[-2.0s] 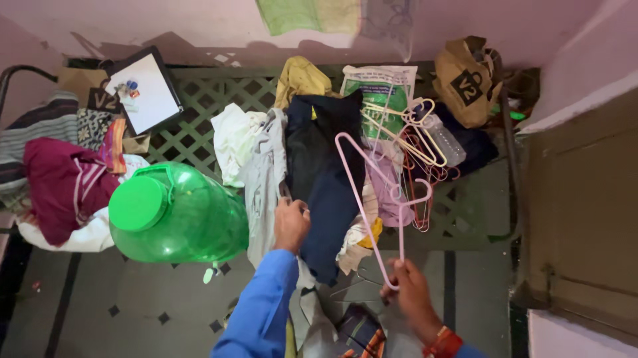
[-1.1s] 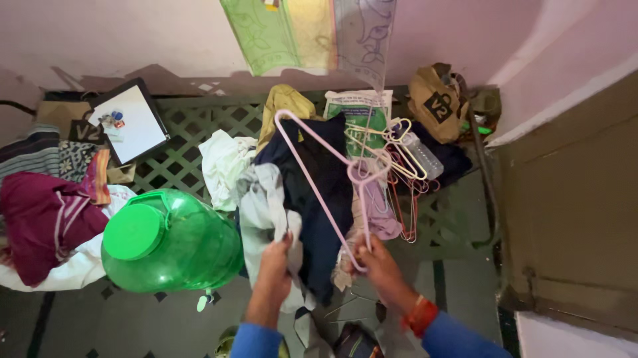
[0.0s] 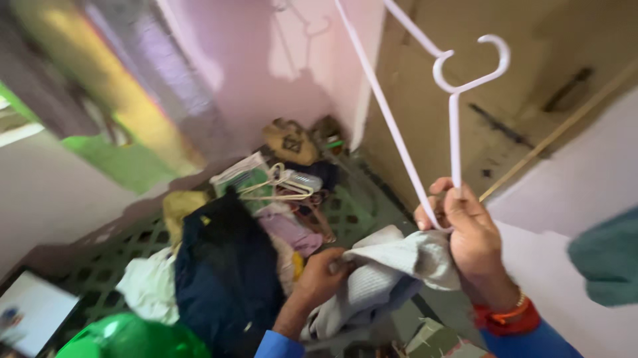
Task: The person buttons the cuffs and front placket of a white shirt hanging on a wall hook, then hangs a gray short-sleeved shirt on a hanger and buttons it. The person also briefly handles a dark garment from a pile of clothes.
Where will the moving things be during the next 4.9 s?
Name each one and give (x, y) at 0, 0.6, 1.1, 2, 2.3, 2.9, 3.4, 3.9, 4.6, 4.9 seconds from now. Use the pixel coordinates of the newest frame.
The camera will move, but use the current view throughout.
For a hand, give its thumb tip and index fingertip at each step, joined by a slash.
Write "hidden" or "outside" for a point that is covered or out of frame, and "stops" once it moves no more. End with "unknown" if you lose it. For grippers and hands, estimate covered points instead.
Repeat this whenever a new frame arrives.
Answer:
light pink plastic hanger: (421, 99) outside outside outside outside outside outside outside outside outside
gray short-sleeved shirt: (379, 278) (576, 286) outside outside outside outside outside outside outside outside
left hand: (350, 266)/(347, 249) (476, 203)/(491, 191) (541, 172)/(562, 155) outside outside outside outside outside outside outside
right hand: (454, 188)/(432, 191) outside outside outside outside outside outside outside outside outside

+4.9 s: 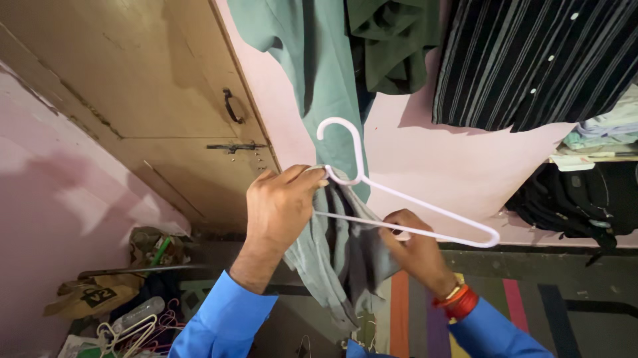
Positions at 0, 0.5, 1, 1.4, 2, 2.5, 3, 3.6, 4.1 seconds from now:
light pink plastic hanger: (359, 199) (346, 208) (351, 199) (367, 197) (383, 184) (451, 174) (451, 180) (467, 180) (493, 180)
gray short-sleeved shirt: (339, 254) (341, 247) (343, 249) (361, 246) (375, 244) (421, 236) (426, 239) (453, 255) (485, 249)
left hand: (319, 181)/(322, 172) (303, 187)/(323, 177) (318, 195)/(327, 177) (336, 196)/(342, 184) (345, 202)/(347, 185) (315, 189)/(310, 159) (338, 177)/(346, 167) (385, 174)/(386, 170) (409, 173)/(413, 169)
right hand: (382, 231)/(385, 227) (415, 229)/(407, 225) (410, 221)/(413, 218) (435, 220)/(438, 214) (457, 197)/(465, 191) (533, 185)/(539, 181) (536, 196)/(538, 190) (607, 208)/(598, 194) outside

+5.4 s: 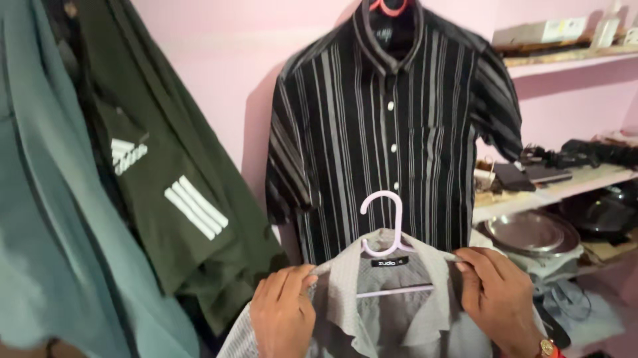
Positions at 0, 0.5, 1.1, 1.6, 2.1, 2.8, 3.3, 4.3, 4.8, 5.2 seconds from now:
light pink plastic hanger: (385, 261) (415, 139) (426, 51) (413, 19) (406, 18) (415, 24) (438, 38) stops
gray short-sleeved shirt: (387, 313) (413, 187) (423, 130) (407, 116) (402, 121) (410, 136) (420, 138) (421, 150) (419, 153) (419, 155)
left hand: (307, 277)/(308, 269) (338, 171)/(341, 150) (347, 85)/(356, 60) (332, 46)/(342, 22) (332, 35)/(338, 20) (336, 48)/(343, 27) (396, 116)/(396, 104) (409, 130)/(415, 112) (410, 133)/(406, 126) (409, 135)/(405, 130)
right hand: (465, 262)/(463, 253) (483, 136)/(476, 127) (478, 54)/(462, 32) (468, 21)/outside (461, 14)/(447, 2) (472, 27)/(464, 10) (463, 95)/(462, 90) (434, 105)/(429, 107) (431, 123)/(427, 118) (424, 144)/(435, 136)

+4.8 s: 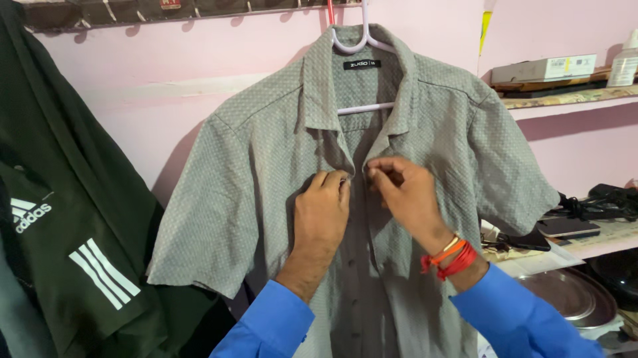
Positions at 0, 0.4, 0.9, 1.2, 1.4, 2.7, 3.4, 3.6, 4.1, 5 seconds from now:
gray short-sleeved shirt: (361, 204) (360, 207) (364, 207) (360, 207) (359, 207) (361, 215) stops
left hand: (347, 182)/(344, 174) (347, 184)/(343, 178) (354, 189)/(349, 184) (357, 190)/(352, 186) (358, 192)/(354, 188) (360, 194)/(362, 194) (361, 195)/(362, 196) (361, 195)/(362, 195) (358, 195)/(360, 196) (363, 199)/(363, 201)
right hand: (373, 170)/(370, 165) (366, 194)/(378, 184) (374, 198)/(373, 191) (374, 198)/(370, 193) (373, 197)/(369, 196) (379, 201)/(374, 198) (372, 200)/(372, 200) (377, 199)/(375, 200) (377, 202)/(375, 212) (378, 197)/(374, 205)

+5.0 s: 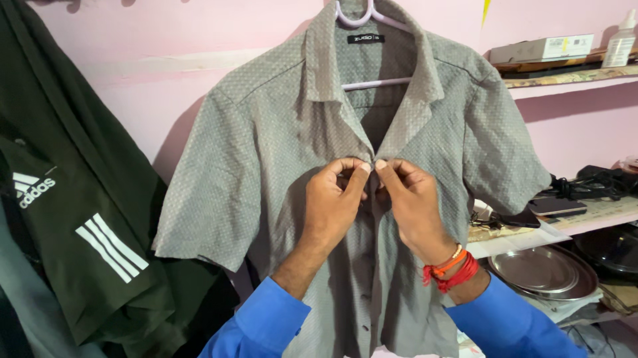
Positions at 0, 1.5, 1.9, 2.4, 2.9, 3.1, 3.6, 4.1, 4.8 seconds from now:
left hand: (367, 168)/(365, 170) (368, 167)/(366, 163) (368, 156)/(359, 155) (363, 153)/(361, 156) (363, 150)/(363, 155) (361, 150)/(364, 156) (364, 164)/(363, 160) (365, 156)/(368, 164) (361, 156)/(364, 152)
right hand: (380, 166)/(376, 175) (376, 171)/(375, 166) (375, 167)/(377, 161) (373, 167)/(378, 161) (372, 165)/(377, 158) stops

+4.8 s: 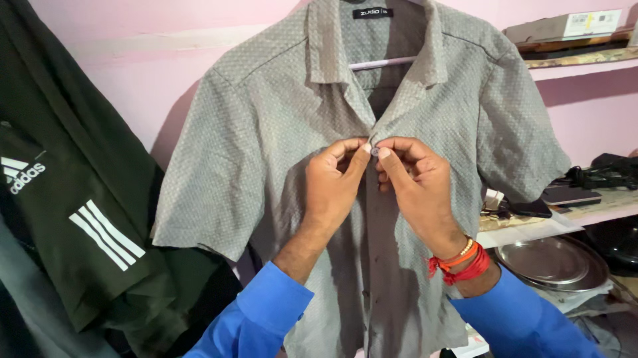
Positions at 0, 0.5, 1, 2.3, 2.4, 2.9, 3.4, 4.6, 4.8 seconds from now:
gray short-sleeved shirt: (371, 169) (368, 174) (374, 169) (362, 168) (358, 169) (358, 173) (366, 171) (371, 178) (367, 177)
left hand: (366, 147)/(368, 143) (370, 162)/(369, 147) (363, 164)/(369, 150) (360, 197)/(354, 184) (359, 199)/(353, 188) (358, 199)/(350, 187) (364, 203)/(356, 197) (369, 204)/(366, 203) (368, 206)/(367, 206)
right hand: (383, 153)/(378, 148) (384, 158)/(378, 153) (384, 172)/(388, 154) (380, 200)/(383, 190) (377, 199)/(382, 191) (376, 207)/(379, 201) (382, 211)/(382, 204) (388, 208)/(383, 203) (387, 209)/(383, 204)

